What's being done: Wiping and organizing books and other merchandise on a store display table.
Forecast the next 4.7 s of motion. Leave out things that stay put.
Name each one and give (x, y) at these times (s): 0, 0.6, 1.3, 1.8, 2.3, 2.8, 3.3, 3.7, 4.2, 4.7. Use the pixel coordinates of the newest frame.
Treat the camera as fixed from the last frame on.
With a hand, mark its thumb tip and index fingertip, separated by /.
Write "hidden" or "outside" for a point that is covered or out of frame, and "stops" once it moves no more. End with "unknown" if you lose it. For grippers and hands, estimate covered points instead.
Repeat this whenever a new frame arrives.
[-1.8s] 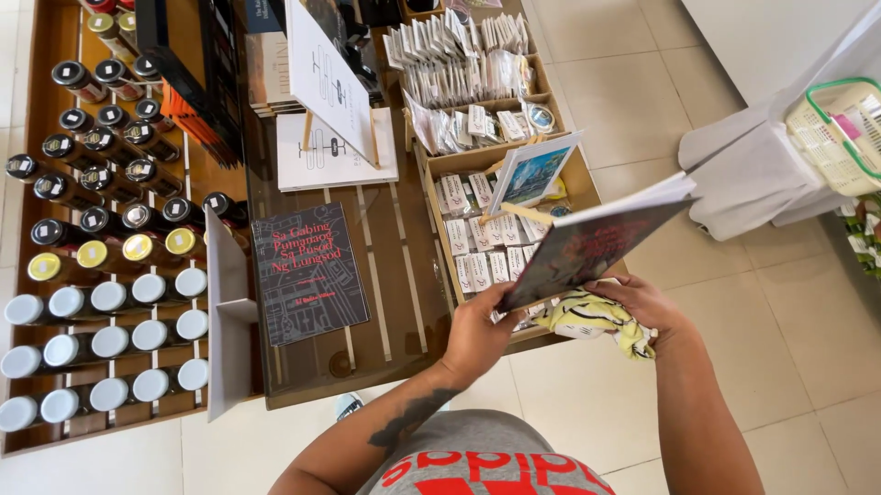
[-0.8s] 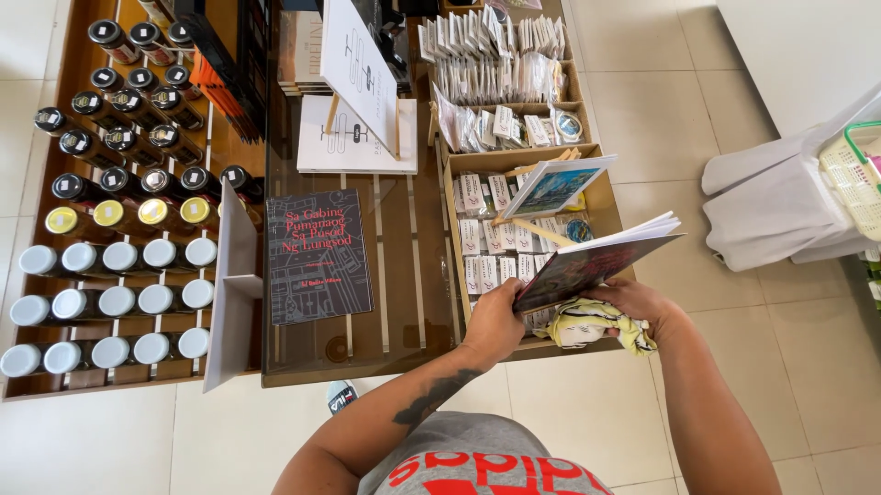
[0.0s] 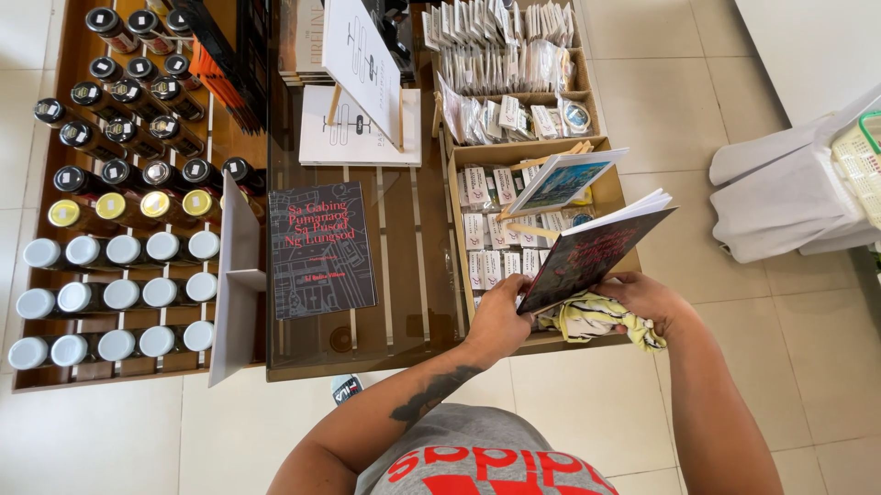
dark book with red title: (592, 256) (560, 259) stops
yellow patterned cloth: (600, 318) (618, 338) (287, 260) (274, 243) (271, 197) (298, 269) (321, 262) (330, 220) (278, 203) (276, 267)
left hand: (530, 315)/(529, 285) (495, 313)/(495, 270) (287, 297)/(253, 269) (301, 305)/(275, 268) (298, 305)/(277, 269) (289, 304)/(257, 269) (284, 292)/(267, 267) (280, 293)/(268, 262) (278, 284)/(264, 254) (277, 287)/(267, 256)
right hand: (595, 289)/(589, 294) (626, 307)/(611, 307) (300, 290)/(290, 266) (306, 274)/(274, 253) (296, 230)/(269, 205) (325, 311)/(294, 282) (340, 307)/(315, 275) (336, 265)/(319, 231) (298, 248)/(271, 213) (307, 314)/(274, 282)

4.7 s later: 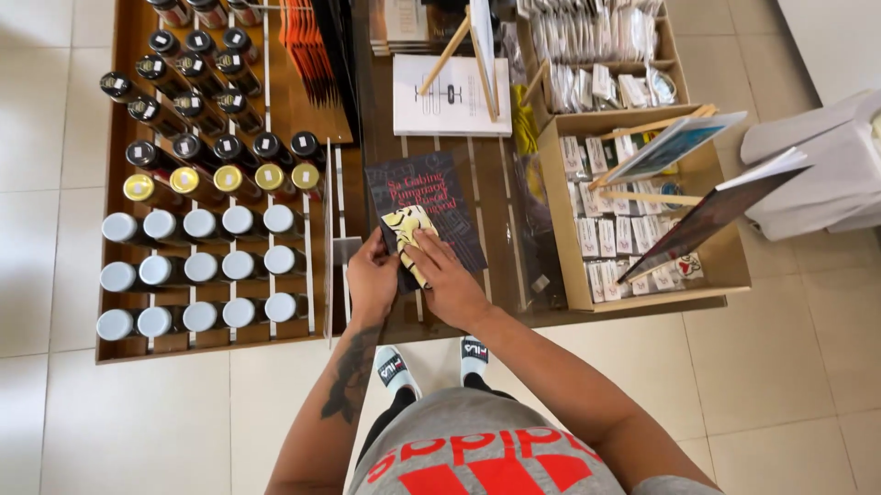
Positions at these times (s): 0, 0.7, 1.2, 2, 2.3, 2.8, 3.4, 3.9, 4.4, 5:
yellow patterned cloth: (409, 234) (433, 177) (393, 210) (480, 207) (509, 207) (503, 221) (501, 219) (502, 218) (435, 227) (413, 166)
dark book with red title: (425, 220) (416, 233) (421, 222) (429, 221) (463, 225) (511, 247) stops
dark book with red title: hidden hidden hidden hidden (425, 210) (425, 210) (429, 215) (409, 172) (437, 220) (435, 231)
left hand: (398, 255)/(385, 225) (398, 262)/(385, 232) (399, 256)/(382, 229) (415, 253)/(396, 221) (437, 249)/(422, 216) (471, 264)/(460, 237) (420, 247)/(383, 209) (390, 213)/(368, 175) (416, 247)/(413, 219) (414, 256)/(401, 231)
right hand: (436, 281)/(412, 248) (439, 223)/(425, 188) (418, 256)/(391, 225) (479, 255)/(473, 215) (506, 259)/(503, 218) (507, 270)/(498, 233) (501, 268)/(494, 231) (503, 266)/(494, 229) (468, 266)/(442, 236) (434, 210)/(408, 177)

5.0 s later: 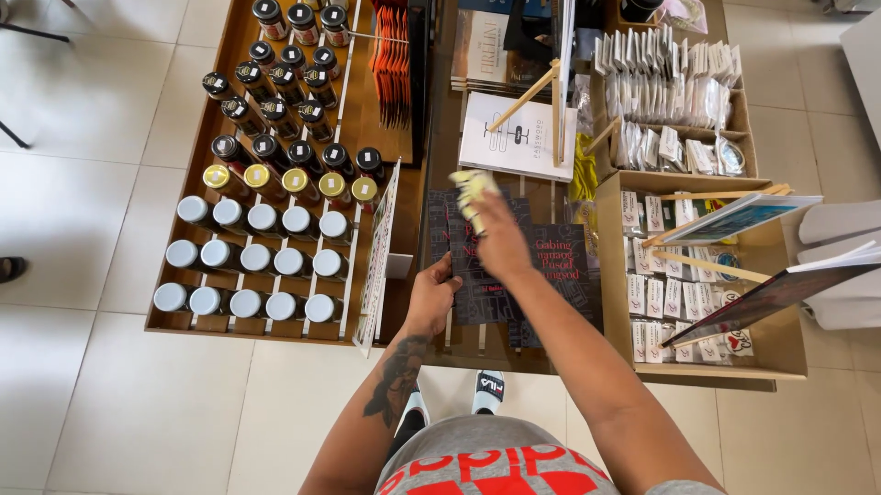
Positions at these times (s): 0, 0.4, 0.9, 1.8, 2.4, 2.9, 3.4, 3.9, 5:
yellow patterned cloth: (475, 194) (476, 266) (496, 232) (540, 326) (573, 277) (553, 274) (525, 259) (529, 258) (529, 219)
dark book with red title: (487, 261) (497, 254) (496, 259) (513, 247) (552, 279) (561, 285) (580, 292) stops
dark book with red title: (438, 227) (438, 227) (438, 227) (438, 227) (438, 227) (438, 227) (485, 246) (498, 240) (494, 243)
left hand: (459, 280)/(449, 253) (463, 280)/(464, 255) (461, 280)/(460, 253) (460, 252)/(460, 236) (503, 279)/(492, 255) (516, 295)/(501, 258) (462, 269)/(437, 233) (462, 236)/(450, 218) (447, 243)/(440, 221)
right hand: (489, 240)/(469, 204) (495, 317)/(472, 276) (507, 285)/(483, 250) (545, 272)/(528, 267) (577, 280)/(578, 259) (552, 301)/(551, 276) (527, 299)/(521, 264) (532, 299)/(526, 266) (540, 257)/(533, 221)

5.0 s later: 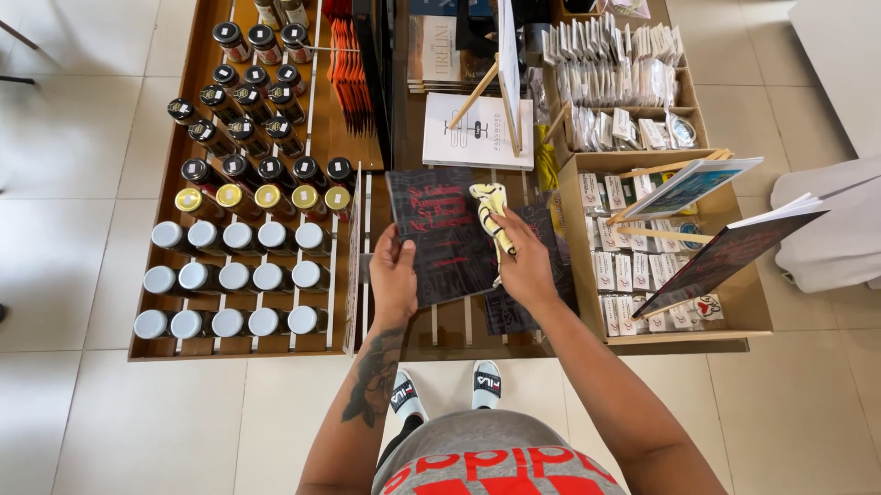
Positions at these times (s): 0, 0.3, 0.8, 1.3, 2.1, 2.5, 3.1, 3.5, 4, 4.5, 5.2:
yellow patterned cloth: (490, 212) (495, 250) (496, 260) (496, 260) (449, 201) (437, 167) (475, 211) (477, 175) (439, 211) (540, 214) (570, 224)
dark book with red title: (443, 235) (418, 208) (433, 209) (440, 197) (465, 225) (468, 226) (442, 204) (461, 222) (463, 215) (478, 229) (495, 257)
left hand: (414, 243)/(406, 223) (388, 212)/(384, 194) (403, 212)/(381, 191) (405, 202)/(389, 186) (423, 225)/(420, 200) (428, 228)/(425, 202) (402, 214)/(401, 186) (421, 224)/(422, 196) (428, 224)/(428, 196) (421, 230)/(424, 209) (459, 254)/(449, 226)
right hand: (505, 249)/(494, 214) (511, 303)/(495, 266) (507, 313)/(494, 276) (508, 313)/(494, 275) (480, 254)/(453, 211) (475, 223)/(445, 180) (495, 268)/(473, 227) (492, 235)/(475, 188) (471, 270)/(438, 231) (542, 207)/(533, 189) (581, 219)/(584, 197)

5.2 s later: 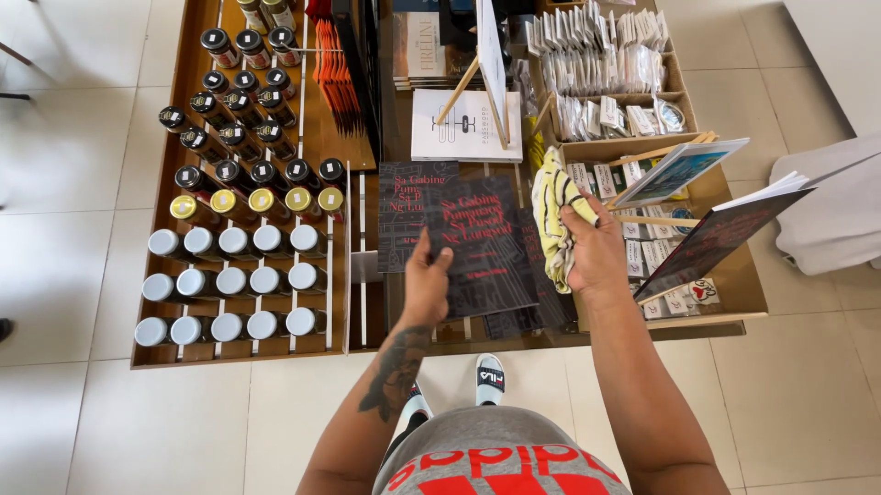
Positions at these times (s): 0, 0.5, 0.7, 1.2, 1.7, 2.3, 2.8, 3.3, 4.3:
yellow patterned cloth: (556, 213) (530, 250) (521, 254) (497, 252) (491, 249) (492, 244) (471, 194) (422, 184) (539, 202)
dark book with red title: (478, 247) (516, 266) (516, 269) (526, 268) stops
dark book with red title: (410, 212) (410, 212) (410, 212) (410, 212) (425, 214) (410, 199) (430, 205) (475, 228) (478, 223)
left hand: (449, 248)/(438, 221) (491, 279)/(473, 252) (492, 283)/(476, 255) (441, 242)/(419, 212) (420, 235)/(380, 193) (385, 207)/(387, 185) (396, 217)/(396, 189) (433, 238)/(432, 207) (433, 237)/(436, 216)
right hand: (566, 207)/(569, 186) (533, 244)/(531, 227) (526, 256)/(523, 242) (503, 264)/(503, 243) (498, 264)/(496, 241) (498, 252)/(494, 234) (484, 253)/(466, 211) (460, 238)/(431, 200) (523, 203)/(506, 196)

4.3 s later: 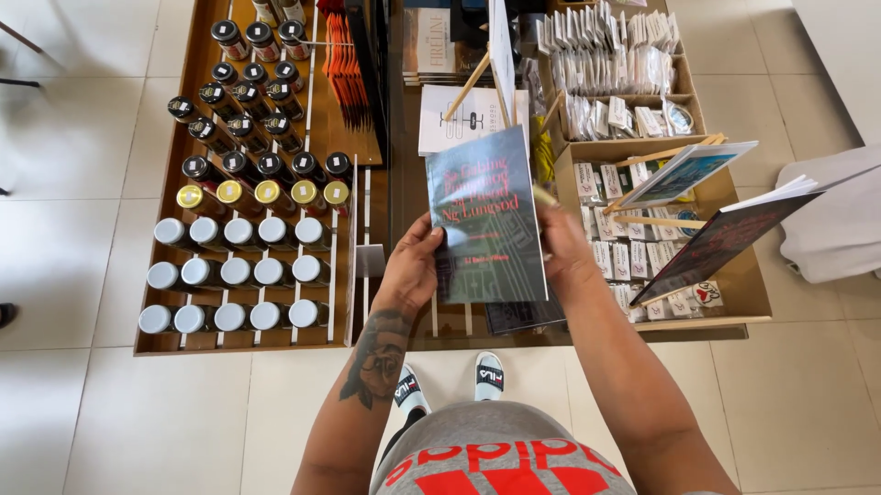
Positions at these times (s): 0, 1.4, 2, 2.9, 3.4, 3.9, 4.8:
yellow patterned cloth: (545, 201) (490, 237) (521, 213) (523, 208) (522, 214) (542, 218) (543, 216)
dark book with red title: (486, 219) (516, 267) (512, 265) (509, 266) (496, 274) (479, 249) (474, 237)
left hand: (439, 232)/(442, 212) (484, 271)/(477, 255) (486, 268)/(476, 251) (475, 262)/(473, 256) (464, 262)/(465, 269) (448, 249)/(445, 226) (443, 240)/(435, 223)
right hand: (530, 201)/(513, 194) (515, 288)/(497, 250) (526, 260)/(521, 222) (527, 248)/(526, 214) (521, 248)/(525, 220) (543, 220)/(543, 208) (548, 215)/(549, 199)

